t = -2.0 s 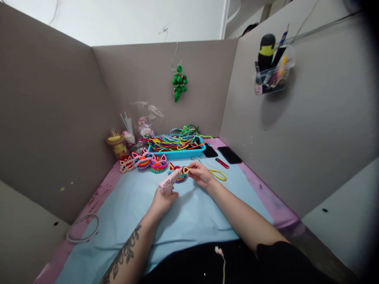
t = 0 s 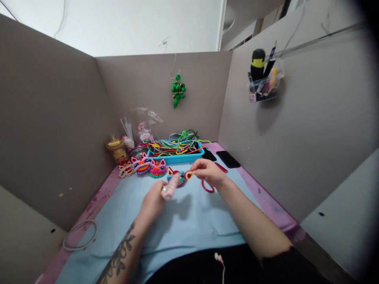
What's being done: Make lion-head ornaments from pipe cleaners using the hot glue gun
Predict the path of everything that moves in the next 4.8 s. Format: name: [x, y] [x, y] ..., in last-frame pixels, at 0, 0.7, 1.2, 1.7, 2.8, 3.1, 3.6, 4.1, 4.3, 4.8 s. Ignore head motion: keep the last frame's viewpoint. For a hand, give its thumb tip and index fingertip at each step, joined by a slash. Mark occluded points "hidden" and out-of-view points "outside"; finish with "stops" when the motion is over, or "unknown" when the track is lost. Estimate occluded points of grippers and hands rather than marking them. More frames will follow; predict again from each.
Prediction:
pink hot glue gun: [171, 187] [116, 182] [115, 193] stops
teal pipe-cleaner lion head: [179, 179] [179, 179] [179, 179] hidden [170, 170] [173, 173] stops
red and yellow pipe-cleaner ear: [188, 175] [182, 191] [190, 161] [184, 166] [184, 163] [183, 167] [182, 169] stops
left hand: [168, 190]/[168, 189] [119, 187]/[111, 184] [154, 189]/[148, 176] unknown
right hand: [192, 174]/[192, 171] [186, 189]/[186, 188] [193, 164]/[195, 162] [187, 169]/[190, 166] [189, 164]/[192, 162] [188, 167]/[190, 165] [186, 169]/[188, 167] stops

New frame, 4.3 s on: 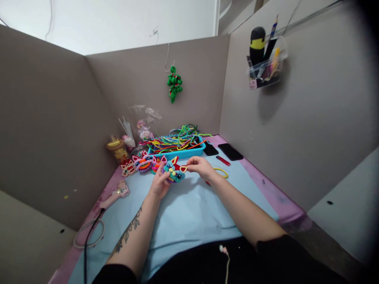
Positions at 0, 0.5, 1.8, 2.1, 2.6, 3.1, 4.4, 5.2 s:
right hand: [186, 168]/[188, 166] [186, 165]/[186, 164] [187, 163]/[185, 165] [187, 167]/[186, 165] [185, 167]/[187, 166] [185, 168]/[186, 168] [190, 161]/[187, 165] [186, 168]/[187, 167]

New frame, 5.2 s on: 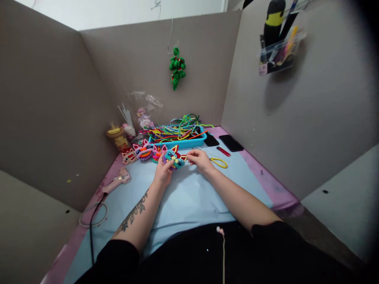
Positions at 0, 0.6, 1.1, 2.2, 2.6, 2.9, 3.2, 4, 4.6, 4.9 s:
teal pipe-cleaner lion head: [174, 159] [174, 159] [173, 160] [199, 172] [159, 149] [166, 147] [148, 144] [176, 158] stops
red and yellow pipe-cleaner ear: [184, 158] [183, 158] [183, 159] [210, 167] [170, 145] [177, 138] [157, 138] [186, 157] stops
left hand: [174, 160]/[166, 151] [174, 160]/[167, 151] [174, 161]/[167, 151] [187, 168]/[189, 158] [153, 157]/[144, 146] [157, 151]/[157, 142] [144, 144]/[135, 140] [176, 159]/[167, 147] stops
right hand: [186, 156]/[187, 156] [186, 157]/[187, 157] [186, 157]/[187, 157] [205, 145]/[206, 144] [201, 148]/[202, 146] [199, 149]/[199, 147] [197, 149]/[197, 147] [190, 154]/[191, 158] stops

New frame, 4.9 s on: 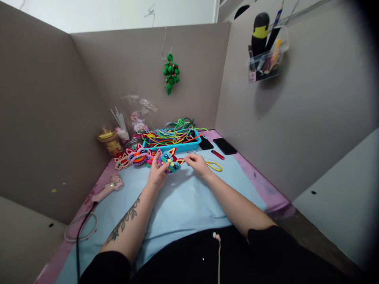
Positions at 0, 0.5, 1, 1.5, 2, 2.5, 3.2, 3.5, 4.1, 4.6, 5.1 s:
red and yellow pipe-cleaner ear: [181, 161] [172, 152] [176, 154] [182, 154] [183, 155] [181, 154] [180, 155] [178, 156] [179, 155] [178, 154] [185, 162]
left hand: [169, 163]/[161, 151] [161, 159]/[159, 154] [163, 160]/[166, 155] [158, 158]/[173, 155] [165, 160]/[174, 159] [167, 162]/[174, 159] [167, 162]/[173, 158] [166, 162]/[173, 159] [165, 161]/[171, 157] [164, 160]/[172, 157] [176, 167]/[168, 156]
right hand: [185, 158]/[184, 161] [181, 158]/[177, 162] [183, 158]/[181, 155] [184, 160]/[182, 156] [185, 160]/[182, 156] [187, 157]/[183, 158] [184, 159]/[182, 158] [182, 160]/[183, 158] [183, 162]/[183, 157] [185, 159]/[183, 157] [190, 152]/[189, 152]

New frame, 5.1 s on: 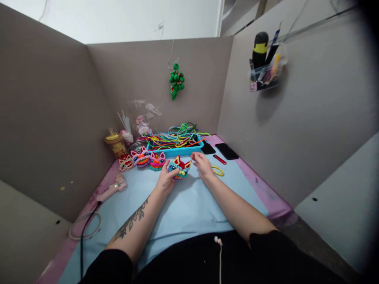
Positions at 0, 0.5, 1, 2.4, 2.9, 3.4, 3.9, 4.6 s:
teal pipe-cleaner lion head: [179, 169] [180, 173] [181, 174] [184, 178] [184, 178] [181, 175] [176, 168] [176, 167]
red and yellow pipe-cleaner ear: [188, 165] [190, 171] hidden hidden hidden hidden [183, 159] [182, 158]
left hand: [180, 170]/[172, 159] [185, 176]/[175, 159] [186, 178]/[176, 160] [177, 167]/[180, 164] [177, 166]/[180, 164] [174, 164]/[176, 163] [169, 165]/[172, 163] [167, 163]/[171, 160]
right hand: [193, 156]/[192, 156] [186, 162]/[186, 165] [184, 163]/[185, 166] [183, 164]/[184, 167] [182, 165]/[183, 168] [183, 160]/[182, 164] [189, 155]/[186, 155] [185, 169]/[184, 161]

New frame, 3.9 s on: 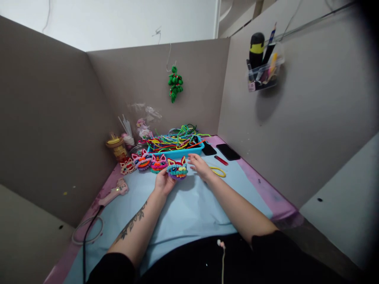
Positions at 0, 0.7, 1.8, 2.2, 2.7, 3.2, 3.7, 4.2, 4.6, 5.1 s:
right hand: [190, 157]/[187, 156] [186, 171]/[185, 163] [186, 162]/[186, 163] [188, 163]/[187, 164] [185, 162]/[183, 164] [186, 161]/[186, 162] [186, 163]/[187, 164] [189, 158]/[186, 158] [192, 157]/[189, 162] [189, 162]/[188, 161]

